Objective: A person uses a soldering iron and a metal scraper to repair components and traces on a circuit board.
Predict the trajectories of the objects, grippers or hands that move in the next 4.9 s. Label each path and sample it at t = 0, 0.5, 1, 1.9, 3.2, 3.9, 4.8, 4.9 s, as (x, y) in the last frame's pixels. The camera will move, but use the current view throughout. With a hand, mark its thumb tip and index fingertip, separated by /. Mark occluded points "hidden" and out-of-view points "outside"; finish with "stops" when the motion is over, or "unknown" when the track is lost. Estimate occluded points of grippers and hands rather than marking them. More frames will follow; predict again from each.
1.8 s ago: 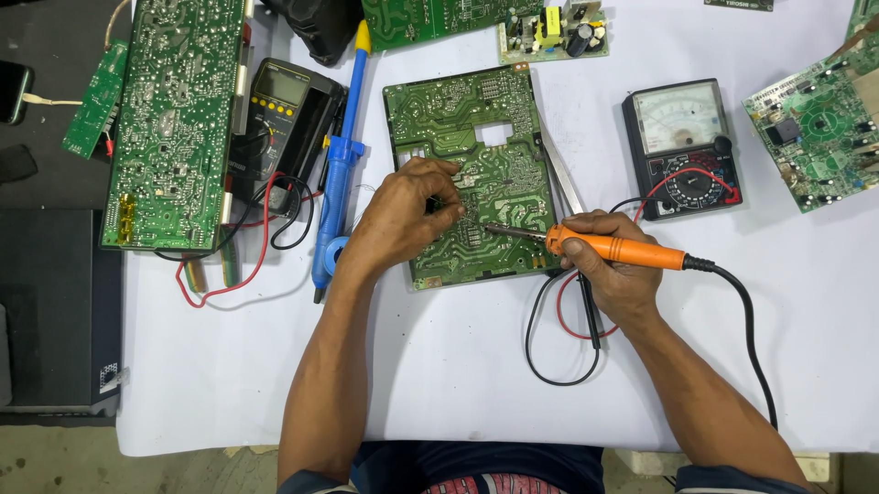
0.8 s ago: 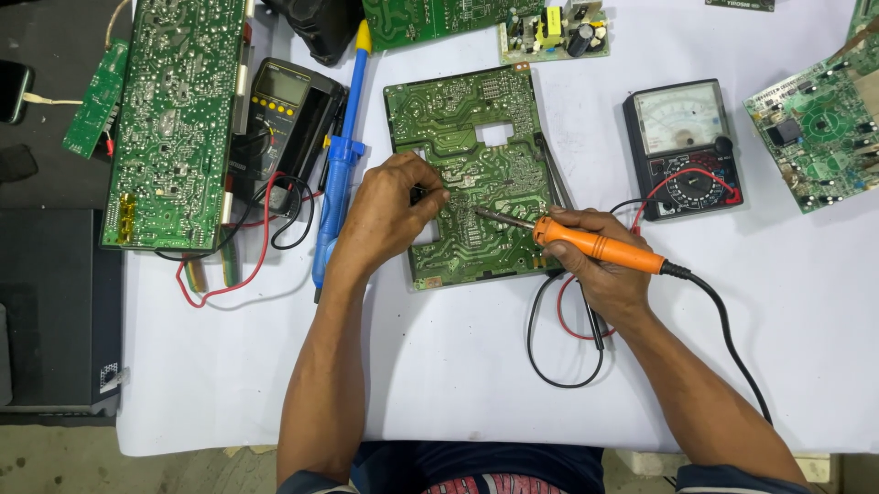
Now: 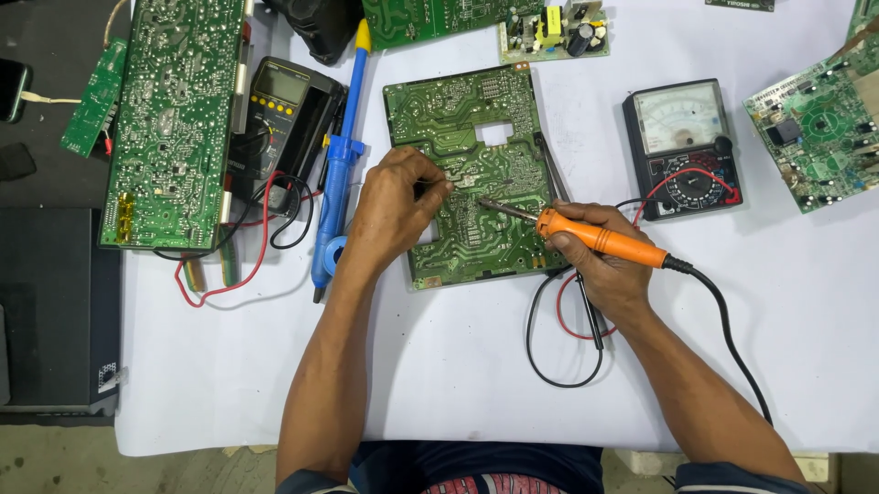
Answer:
orange soldering iron: (591, 235) (593, 225) (599, 224) (603, 217) (594, 204) (609, 203) (620, 203) (619, 203)
thin solder wire: (452, 181) (457, 176) (459, 175) (467, 169) (467, 155) (475, 163) stops
left hand: (446, 188)/(443, 186) (451, 180)/(445, 181) (455, 179)/(450, 180) (461, 174)/(456, 176) (457, 158)/(455, 161) (471, 166)/(466, 167) (472, 166)/(468, 169) (475, 171)/(472, 173)
right hand: (556, 234)/(562, 212) (565, 223)/(566, 202) (569, 219)/(571, 200) (577, 211)/(578, 193) (566, 202)/(571, 175) (587, 199)/(589, 186) (596, 195)/(596, 185) (596, 196)/(596, 186)

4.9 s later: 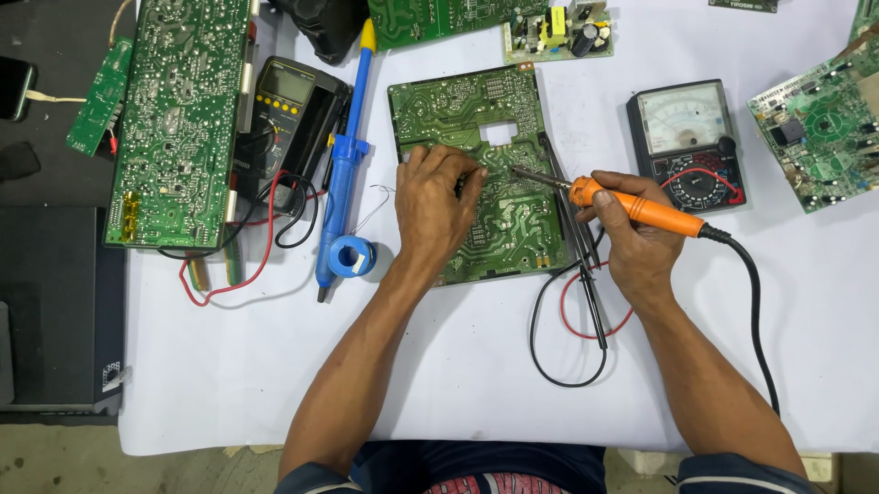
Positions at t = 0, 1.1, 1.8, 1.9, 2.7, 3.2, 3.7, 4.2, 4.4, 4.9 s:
orange soldering iron: (624, 203) (623, 213) (623, 219) (623, 219) (620, 220) (622, 222) (638, 226) stops
thin solder wire: (486, 166) (485, 175) (482, 179) (482, 179) (480, 183) (482, 189) (488, 206) stops
left hand: (480, 170)/(477, 172) (477, 179)/(475, 178) (477, 183)/(471, 183) (477, 183)/(472, 184) (474, 186)/(469, 186) (474, 191)/(473, 189) (480, 211)/(482, 206) stops
right hand: (601, 196)/(600, 186) (598, 202)/(598, 192) (599, 209)/(599, 197) (597, 209)/(596, 199) (596, 211)/(594, 201) (599, 213)/(597, 203) (603, 210)/(601, 199) (606, 206)/(604, 208) stops

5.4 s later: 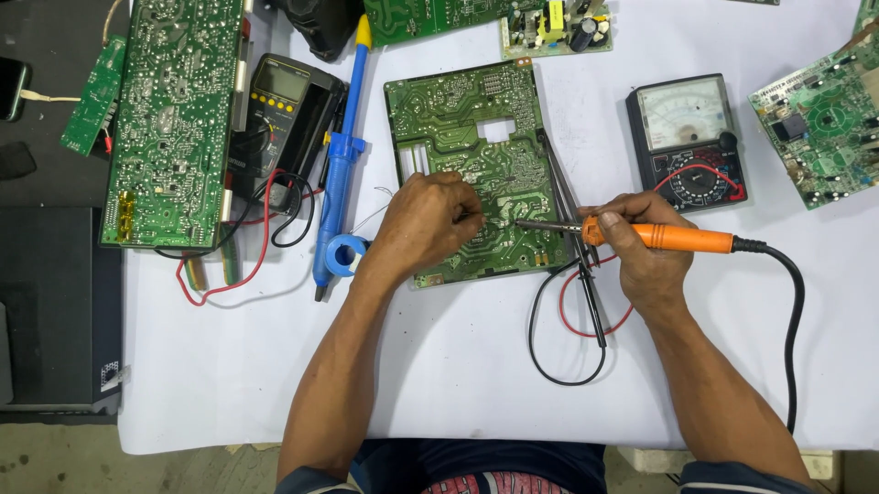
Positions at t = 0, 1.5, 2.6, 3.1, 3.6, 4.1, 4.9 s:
orange soldering iron: (641, 236) (622, 246) (593, 258) (585, 261) (577, 260) (578, 268) (579, 267)
thin solder wire: (486, 218) (478, 229) (445, 235) (445, 238) (438, 237) (438, 244) (437, 246)
left hand: (473, 223)/(477, 215) (463, 232)/(470, 223) (433, 236)/(437, 233) (431, 238)/(432, 236) (424, 236)/(427, 232) (421, 242)/(428, 238) (422, 248)/(428, 243)
right hand: (604, 214)/(606, 219) (583, 224)/(582, 227) (551, 244)/(554, 232) (539, 251)/(543, 238) (534, 257)/(538, 237) (537, 260)/(540, 246) (542, 261)/(544, 247)

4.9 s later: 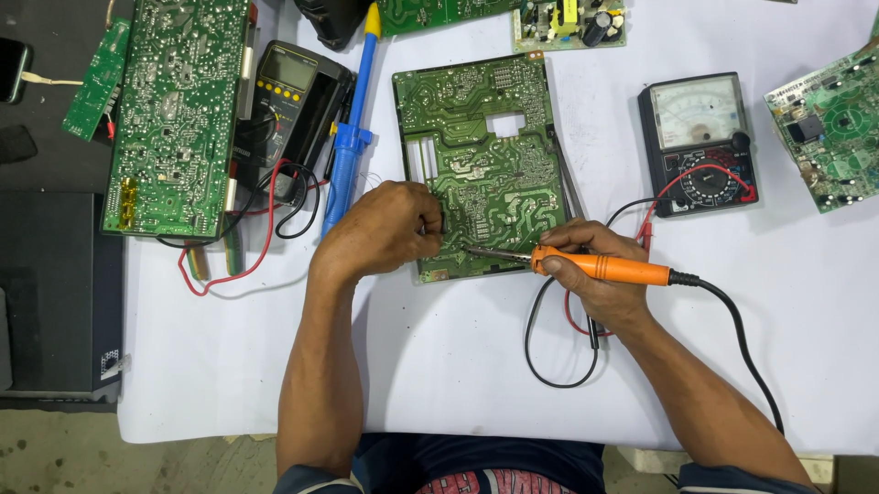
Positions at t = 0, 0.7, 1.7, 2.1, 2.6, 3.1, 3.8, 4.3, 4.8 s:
orange soldering iron: (588, 266) (588, 269) (586, 265) (578, 272) (567, 266) (563, 263) (563, 258) (550, 255) (545, 249)
thin solder wire: (444, 242) (446, 249) (445, 245) (443, 247) (436, 234) (435, 228) (434, 221) (427, 215) (427, 209)
left hand: (429, 243)/(435, 237) (433, 249)/(439, 246) (428, 248)/(433, 247) (423, 248)/(428, 248) (415, 237)/(422, 236) (417, 228)/(421, 224) (412, 227)/(419, 223) (399, 217)/(405, 213) (402, 214)/(407, 207)
right hand: (550, 259)/(552, 245) (548, 262)/(552, 249) (548, 257)/(549, 243) (534, 272)/(539, 249) (524, 273)/(531, 240) (520, 270)/(527, 236) (527, 258)/(530, 229) (515, 258)/(518, 226) (509, 258)/(515, 220)

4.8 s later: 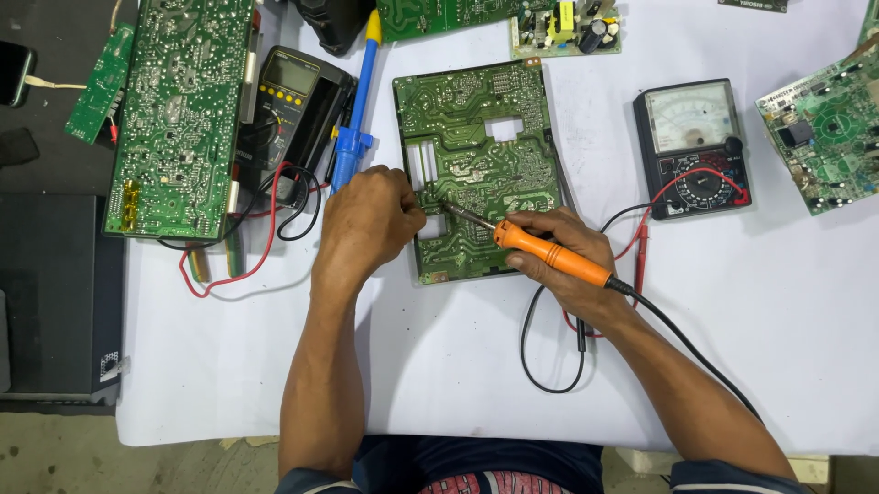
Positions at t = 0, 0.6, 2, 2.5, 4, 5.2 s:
orange soldering iron: (544, 250) (539, 243) (565, 234) (561, 238) (605, 236) (603, 226)
thin solder wire: (427, 211) (427, 208) (443, 209) (445, 208) (470, 207) (471, 202)
left hand: (402, 216)/(407, 209) (402, 217)/(406, 214) (420, 216)/(424, 216) (420, 214)/(424, 213) (455, 215)/(463, 210) (454, 211)/(463, 206)
right hand: (508, 259)/(514, 222) (504, 254)/(510, 212) (533, 225)/(535, 200) (529, 229)/(530, 207) (573, 221)/(573, 209) (566, 211)/(567, 202)

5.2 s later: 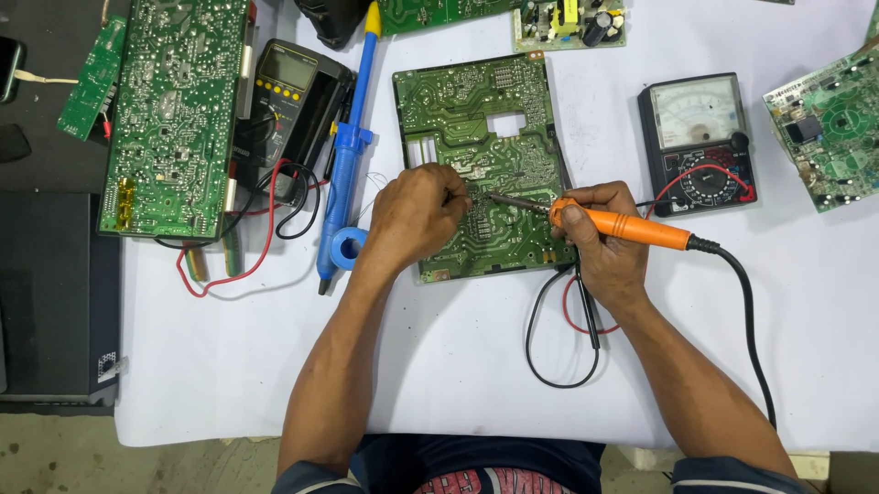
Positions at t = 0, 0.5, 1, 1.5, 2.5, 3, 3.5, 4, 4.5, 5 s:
orange soldering iron: (607, 224) (619, 213) (612, 215) (615, 212) (626, 216) (617, 224) (621, 226) stops
thin solder wire: (472, 199) (476, 189) (484, 183) (484, 182) (487, 192) stops
left hand: (456, 208)/(464, 203) (460, 197)/(467, 192) (467, 194)/(472, 189) (468, 192)/(471, 185) (471, 201)/(473, 198) (472, 201)/(478, 196) (476, 201)/(482, 194) (473, 197)/(480, 192) (468, 200)/(476, 194) (467, 204)/(475, 197)
right hand: (570, 208)/(570, 199) (587, 195)/(585, 189) (577, 196)/(579, 190) (582, 192)/(582, 189) (594, 196)/(589, 194) (582, 204)/(582, 200) (584, 208)/(583, 203) (592, 205)/(589, 201) stops

